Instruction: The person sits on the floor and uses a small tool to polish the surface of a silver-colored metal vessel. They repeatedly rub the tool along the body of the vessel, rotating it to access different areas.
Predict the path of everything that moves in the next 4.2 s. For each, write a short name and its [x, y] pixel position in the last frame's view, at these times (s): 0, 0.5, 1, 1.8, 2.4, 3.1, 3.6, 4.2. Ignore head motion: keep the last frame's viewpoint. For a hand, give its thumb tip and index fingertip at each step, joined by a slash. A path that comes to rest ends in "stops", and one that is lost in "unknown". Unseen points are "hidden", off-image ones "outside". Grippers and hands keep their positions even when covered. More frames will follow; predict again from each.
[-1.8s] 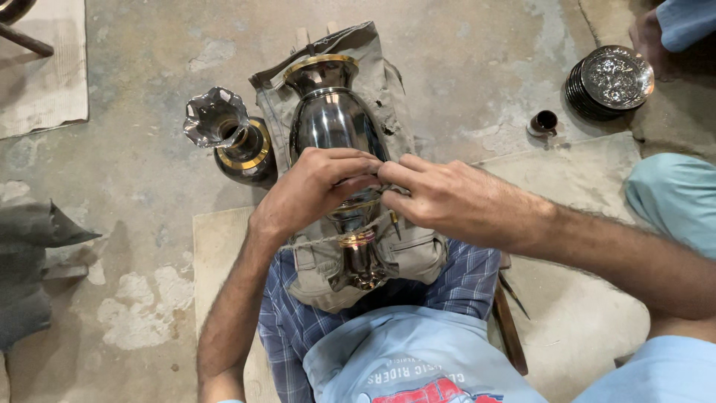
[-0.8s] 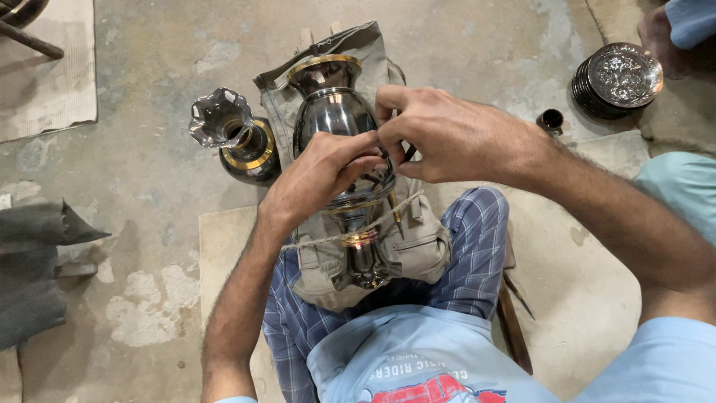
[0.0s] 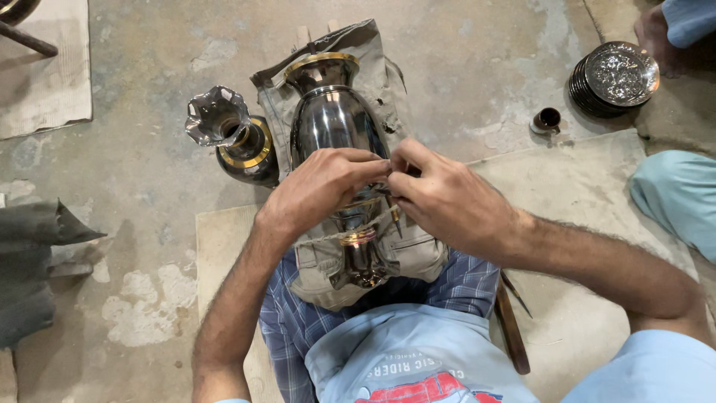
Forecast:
black two-pronged divider tool: [398, 182] [399, 188] [401, 166] [395, 175] [390, 181] [396, 165] [400, 155] [405, 158]
left hand: [363, 185]/[389, 166] [370, 189]/[395, 170] [382, 173]/[391, 157] [362, 156]/[369, 143] [343, 76]/[324, 66] [345, 76]/[323, 62] [339, 73]/[323, 64] [333, 75]/[319, 68]
right hand: [398, 202]/[401, 188] [402, 208]/[406, 199] [402, 181]/[401, 159] [396, 173]/[393, 149] [417, 198]/[410, 188] [386, 170]/[400, 174] [407, 145]/[404, 139] [408, 171]/[390, 151]

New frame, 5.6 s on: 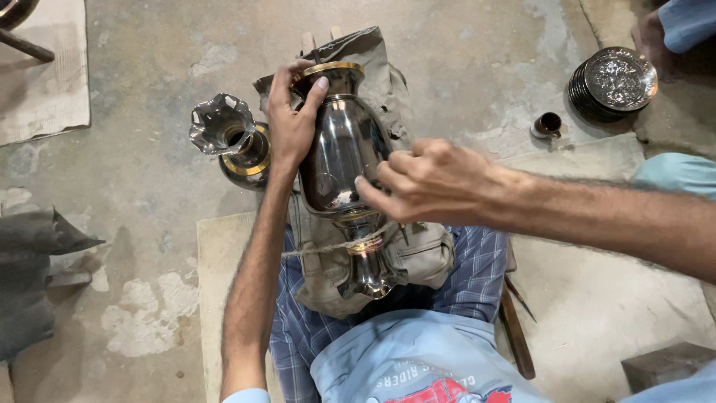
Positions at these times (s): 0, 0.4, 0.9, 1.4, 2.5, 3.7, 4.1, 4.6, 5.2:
black two-pronged divider tool: hidden [449, 114] [414, 126] [405, 122] [352, 170] hidden [373, 181] hidden hidden
left hand: [325, 77]/[310, 57] [298, 142]/[293, 121] [289, 147]/[295, 129] [290, 149]/[287, 141] [340, 180]/[343, 154] [354, 181]/[352, 161] [355, 182]/[350, 160] [352, 182]/[348, 162] [363, 180]/[368, 160]
right hand: [387, 171]/[379, 162] [445, 94]/[429, 87] [417, 106]/[400, 90] [409, 114]/[399, 100] [364, 172]/[348, 163] [368, 160]/[367, 160] [372, 161]/[371, 163] [381, 168]/[362, 163] [393, 168]/[387, 153]

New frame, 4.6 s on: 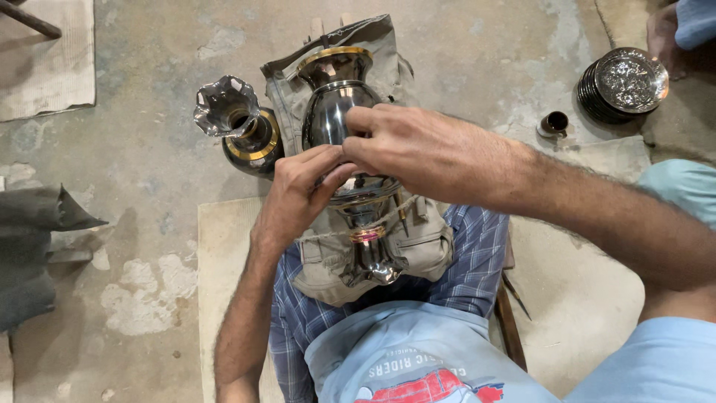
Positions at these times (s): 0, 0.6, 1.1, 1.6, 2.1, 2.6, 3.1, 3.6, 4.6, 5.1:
black two-pronged divider tool: hidden hidden [391, 155] [390, 155] [396, 173] [418, 179] [415, 186] [416, 157] [426, 143] [412, 160]
left hand: [354, 170]/[352, 151] [366, 169]/[372, 150] [372, 168]/[382, 146] [369, 170]/[379, 145] [370, 172]/[378, 151] [389, 176]/[406, 159] [390, 175]/[403, 163] [398, 166]/[408, 142] [400, 163]/[410, 135] [383, 164]/[398, 155]
right hand: [384, 157]/[366, 151] [396, 159]/[390, 143] [398, 165]/[400, 149] [397, 167]/[396, 148] [408, 189]/[408, 175] [417, 208]/[417, 195] [426, 209]/[421, 201] [418, 174]/[408, 132] [480, 122]/[496, 85] [370, 143]/[369, 106]

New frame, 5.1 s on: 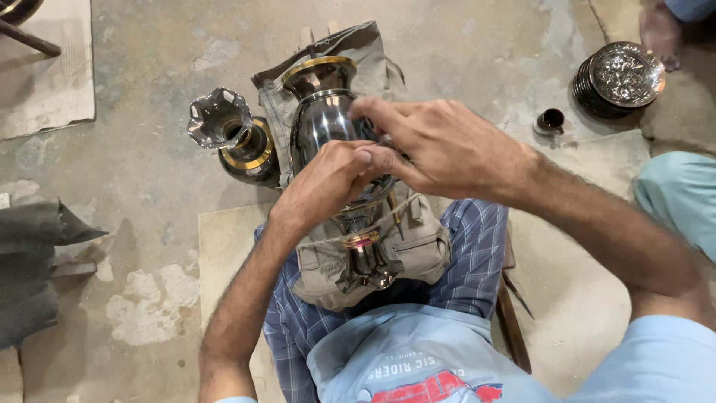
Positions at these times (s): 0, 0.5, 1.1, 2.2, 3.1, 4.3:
black two-pronged divider tool: [405, 163] [394, 178] hidden [411, 160] [412, 186] [416, 133]
left hand: [376, 168]/[391, 160] [342, 76]/[325, 67] [341, 74]/[326, 72] [333, 77]/[316, 77] [327, 78]/[314, 77] [295, 142]/[289, 121]
right hand: [360, 149]/[359, 112] [435, 182]/[417, 173] [415, 179]/[434, 187] [416, 168]/[394, 152] [407, 177]/[411, 189] [419, 108]/[403, 105]

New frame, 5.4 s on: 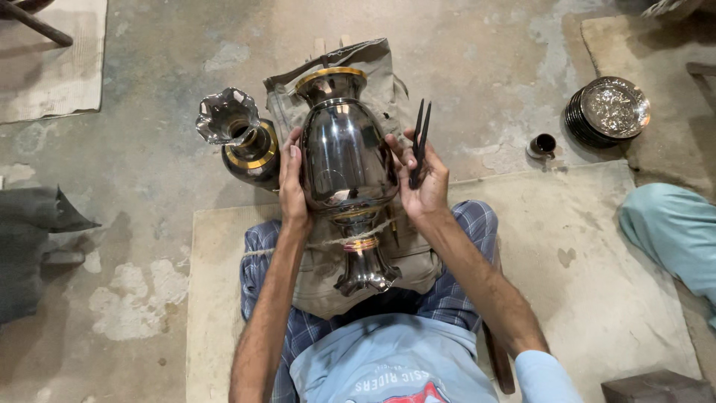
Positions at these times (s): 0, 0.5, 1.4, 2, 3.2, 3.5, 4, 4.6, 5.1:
black two-pronged divider tool: [420, 144] [448, 135] [373, 164] [372, 163] hidden hidden [389, 163] [390, 177] [396, 194]
left hand: [292, 147]/[299, 126] [288, 147]/[284, 133] [362, 180]/[367, 158] [363, 180]/[367, 157] [321, 164]/[326, 144] [329, 167]/[338, 148] [375, 179]/[381, 162] [373, 178]/[379, 160] [368, 193]/[385, 170]
right hand: [426, 130]/[407, 124] [455, 133]/[440, 125] [388, 165]/[375, 155] [387, 168]/[376, 155] [379, 165]/[371, 163] [389, 176]/[366, 179] [394, 186]/[379, 175] [395, 186]/[381, 176] [415, 211]/[396, 197]

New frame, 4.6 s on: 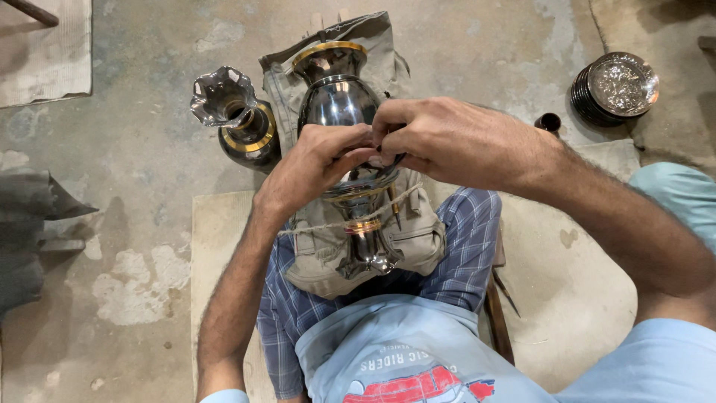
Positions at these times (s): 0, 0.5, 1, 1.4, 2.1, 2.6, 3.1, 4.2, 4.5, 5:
black two-pronged divider tool: [392, 158] [398, 176] [400, 159] [391, 155] [396, 149] [395, 182] [400, 149] [403, 139] [397, 156] [396, 156]
left hand: [374, 159]/[380, 141] [369, 175]/[387, 152] [377, 168]/[387, 150] [376, 161]/[384, 140] [376, 166]/[385, 143] [367, 178]/[385, 154] [376, 168]/[385, 148] [379, 160]/[385, 134] [376, 159]/[383, 135] [375, 158]/[380, 138]
right hand: [397, 168]/[383, 157] [418, 192]/[398, 179] [406, 177]/[394, 170] [401, 176]/[394, 164] [411, 169]/[393, 166] [417, 204]/[403, 190] [400, 167]/[405, 165] [404, 146]/[405, 146] [402, 159]/[400, 149] [400, 162]/[394, 149]

